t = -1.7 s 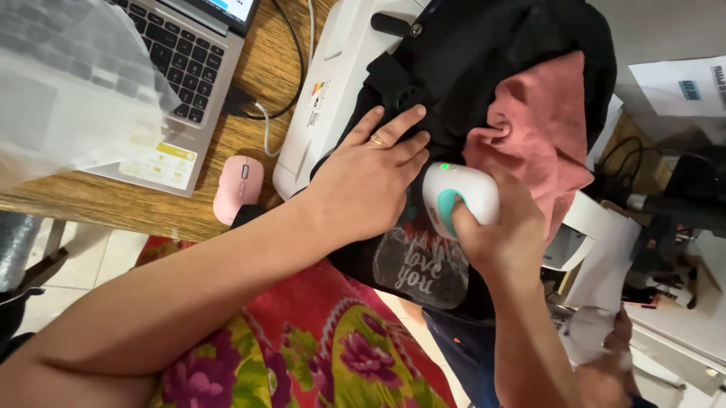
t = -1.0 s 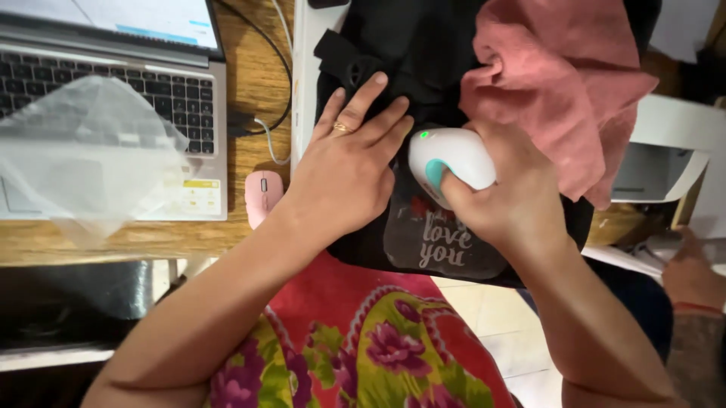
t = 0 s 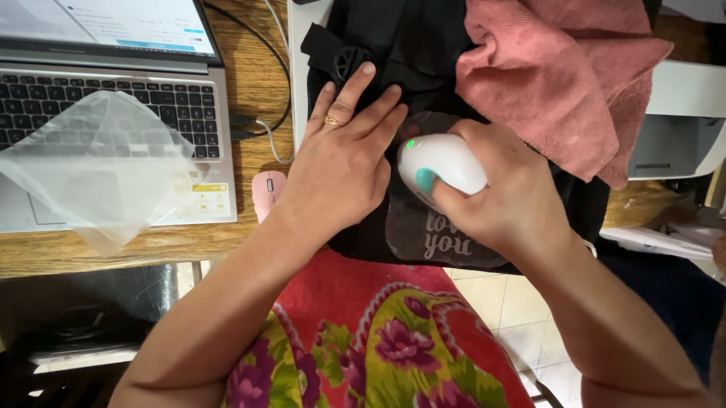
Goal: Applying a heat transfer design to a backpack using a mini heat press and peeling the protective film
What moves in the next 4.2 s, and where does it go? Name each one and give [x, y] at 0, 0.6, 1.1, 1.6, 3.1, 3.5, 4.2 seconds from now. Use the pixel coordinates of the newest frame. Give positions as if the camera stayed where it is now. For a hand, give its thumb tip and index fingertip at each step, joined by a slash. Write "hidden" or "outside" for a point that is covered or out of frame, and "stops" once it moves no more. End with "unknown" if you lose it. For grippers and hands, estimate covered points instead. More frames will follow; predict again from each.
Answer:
white and teal mini heat press: [441, 169] [435, 187] [434, 190] [484, 194] [489, 151] [488, 149] [475, 180]
right hand: [431, 181]/[447, 139] [428, 197]/[437, 144] [430, 201]/[443, 150] [484, 200]/[492, 156] [488, 156]/[513, 114] [490, 157]/[514, 112] [470, 189]/[486, 146]

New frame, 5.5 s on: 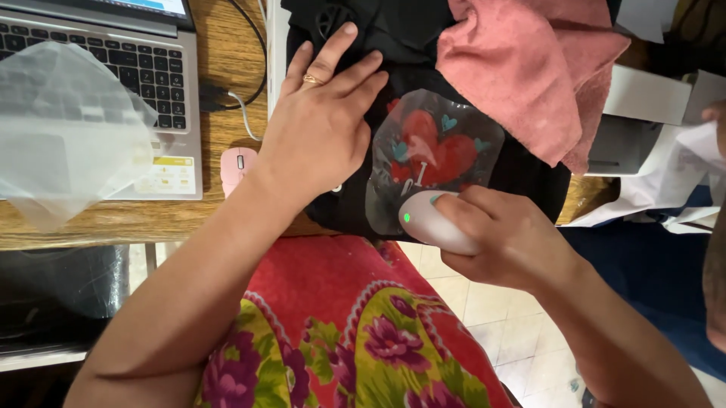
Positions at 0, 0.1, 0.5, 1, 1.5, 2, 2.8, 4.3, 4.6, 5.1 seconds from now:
white and teal mini heat press: [440, 221] [441, 225] [458, 197] [448, 133] [479, 130] [468, 167] [447, 215] outside outside outside
left hand: [361, 119]/[385, 74] [361, 120]/[385, 75] [362, 121]/[385, 77] [361, 121]/[384, 77] [361, 120]/[382, 76] [362, 118]/[382, 76] [360, 118]/[384, 76] [372, 117]/[402, 77] [356, 161]/[348, 110] [345, 246]/[331, 216]
right hand: [453, 238]/[440, 207] [454, 242]/[441, 210] [468, 211]/[471, 169] [453, 146]/[464, 94] [489, 143]/[501, 92] [473, 179]/[478, 135] [461, 228]/[455, 190] outside outside outside

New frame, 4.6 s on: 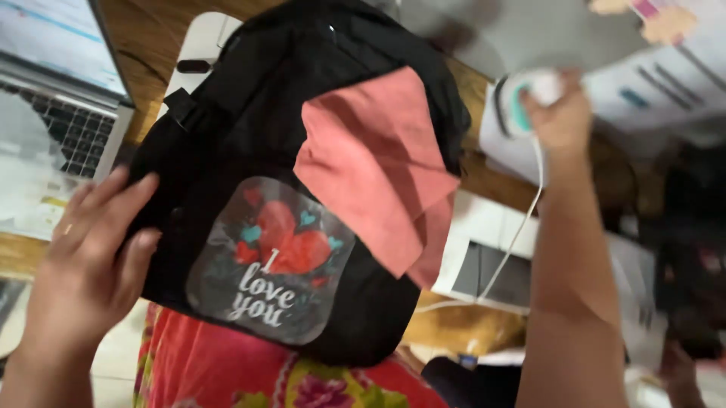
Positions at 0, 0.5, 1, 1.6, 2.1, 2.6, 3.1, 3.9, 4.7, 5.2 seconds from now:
white and teal mini heat press: [526, 102] [460, 103] [457, 144] hidden hidden hidden hidden hidden hidden hidden
pink cloth: [380, 170] [380, 170] [381, 168] [319, 168] [356, 153] [347, 164] [347, 165] [345, 168] [324, 175] [320, 185]
black backpack: [304, 176] [304, 176] [304, 176] [297, 182] [275, 183] [256, 189] stops
left hand: [150, 232]/[148, 188] [136, 316]/[121, 281] [168, 292]/[143, 259] [203, 229]/[224, 180] [198, 226]/[217, 184] [209, 218]/[223, 181] [213, 219]/[225, 178] [214, 207]/[223, 176] stops
right hand: [524, 89]/[548, 75] [454, 102]/[466, 79] [347, 212]/[360, 151] [254, 211]/[249, 177] [312, 198]/[315, 187] [300, 231]/[281, 229] [302, 230]/[285, 228] [290, 235]/[273, 232] [252, 237]/[238, 236] [232, 236]/[222, 226]

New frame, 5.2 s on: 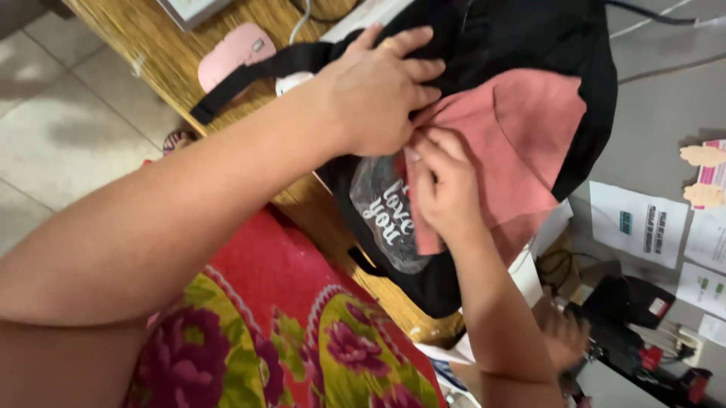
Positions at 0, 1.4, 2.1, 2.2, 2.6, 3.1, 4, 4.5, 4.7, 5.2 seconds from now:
pink cloth: [505, 156] [481, 159] [470, 152] [470, 149] [472, 160] [475, 163] [481, 166] [486, 157] [511, 138] [502, 150]
left hand: [427, 114]/[442, 92] [417, 117]/[442, 90] [425, 105]/[442, 88] [422, 106]/[442, 89] [413, 106]/[443, 88] [406, 106]/[440, 89] stops
right hand: [427, 152]/[417, 136] [391, 179]/[375, 166] [385, 202]/[361, 197] [388, 206]/[362, 200] [401, 232]/[370, 222] [417, 272]/[385, 247] [428, 249]/[406, 248] [446, 225]/[425, 227] [473, 206]/[447, 197] [459, 222]/[442, 213]

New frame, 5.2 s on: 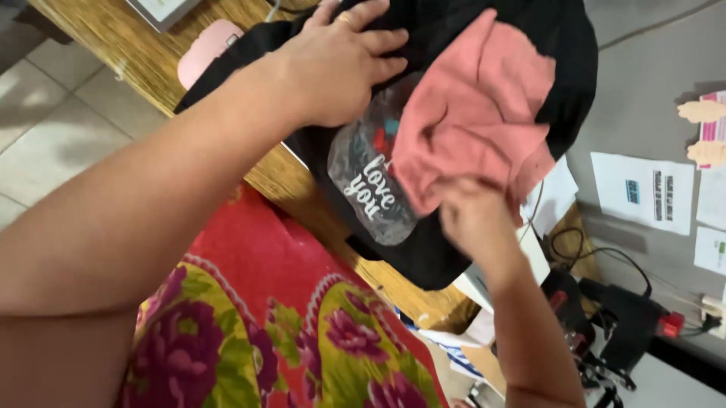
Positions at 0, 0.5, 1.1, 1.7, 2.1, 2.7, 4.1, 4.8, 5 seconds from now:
pink cloth: [479, 122] [472, 129] [475, 125] [473, 122] [490, 97] [553, 89] stops
clear transfer film with heart design: [378, 168] [378, 168] [378, 168] [378, 168] [378, 168] [378, 168] [381, 182] [396, 191] [392, 191]
left hand: [372, 91]/[404, 67] [370, 89]/[404, 67] [372, 90]/[407, 69] [370, 91]/[407, 68] [371, 87]/[407, 64] [364, 94]/[407, 75] [448, 114]/[447, 110] [436, 167]/[437, 163] [437, 166]/[440, 164]
right hand: [446, 199]/[427, 193] [435, 211]/[420, 215] [433, 197]/[421, 195] [435, 205]/[428, 213] [467, 152]/[465, 163] [459, 148]/[471, 130] [467, 153]/[477, 139] [485, 153]/[477, 151] [468, 156]/[466, 155]

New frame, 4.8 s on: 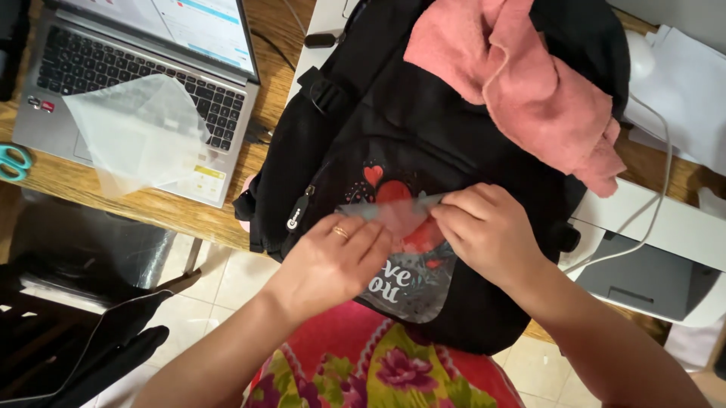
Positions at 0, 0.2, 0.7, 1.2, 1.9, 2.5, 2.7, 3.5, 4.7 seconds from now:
pink cloth: [520, 82] [520, 82] [520, 82] [520, 82] [520, 82] [520, 82] [520, 82] [520, 82] [442, 140]
black backpack: [437, 159] [437, 159] [437, 159] [437, 159] [437, 159] [437, 159] [437, 159] [437, 159] [446, 142]
clear transfer film with heart design: [403, 252] [401, 252] [398, 248] [401, 236] [395, 231] [385, 251] [385, 254] [379, 262] [365, 274]
left hand: [382, 245]/[389, 236] [380, 244]/[389, 237] [373, 225]/[382, 204] [344, 219]/[355, 209] [328, 227]/[331, 214] [301, 222]/[313, 205] [301, 223]/[313, 205] [297, 227]/[311, 206] [313, 235]/[324, 211]
right hand: [440, 201]/[433, 201] [432, 207]/[431, 205] [431, 200]/[429, 196] [436, 192]/[432, 180] [389, 177]/[376, 151] [364, 199]/[356, 197] [371, 210]/[361, 210] [379, 225]/[359, 227] [370, 217]/[345, 212]

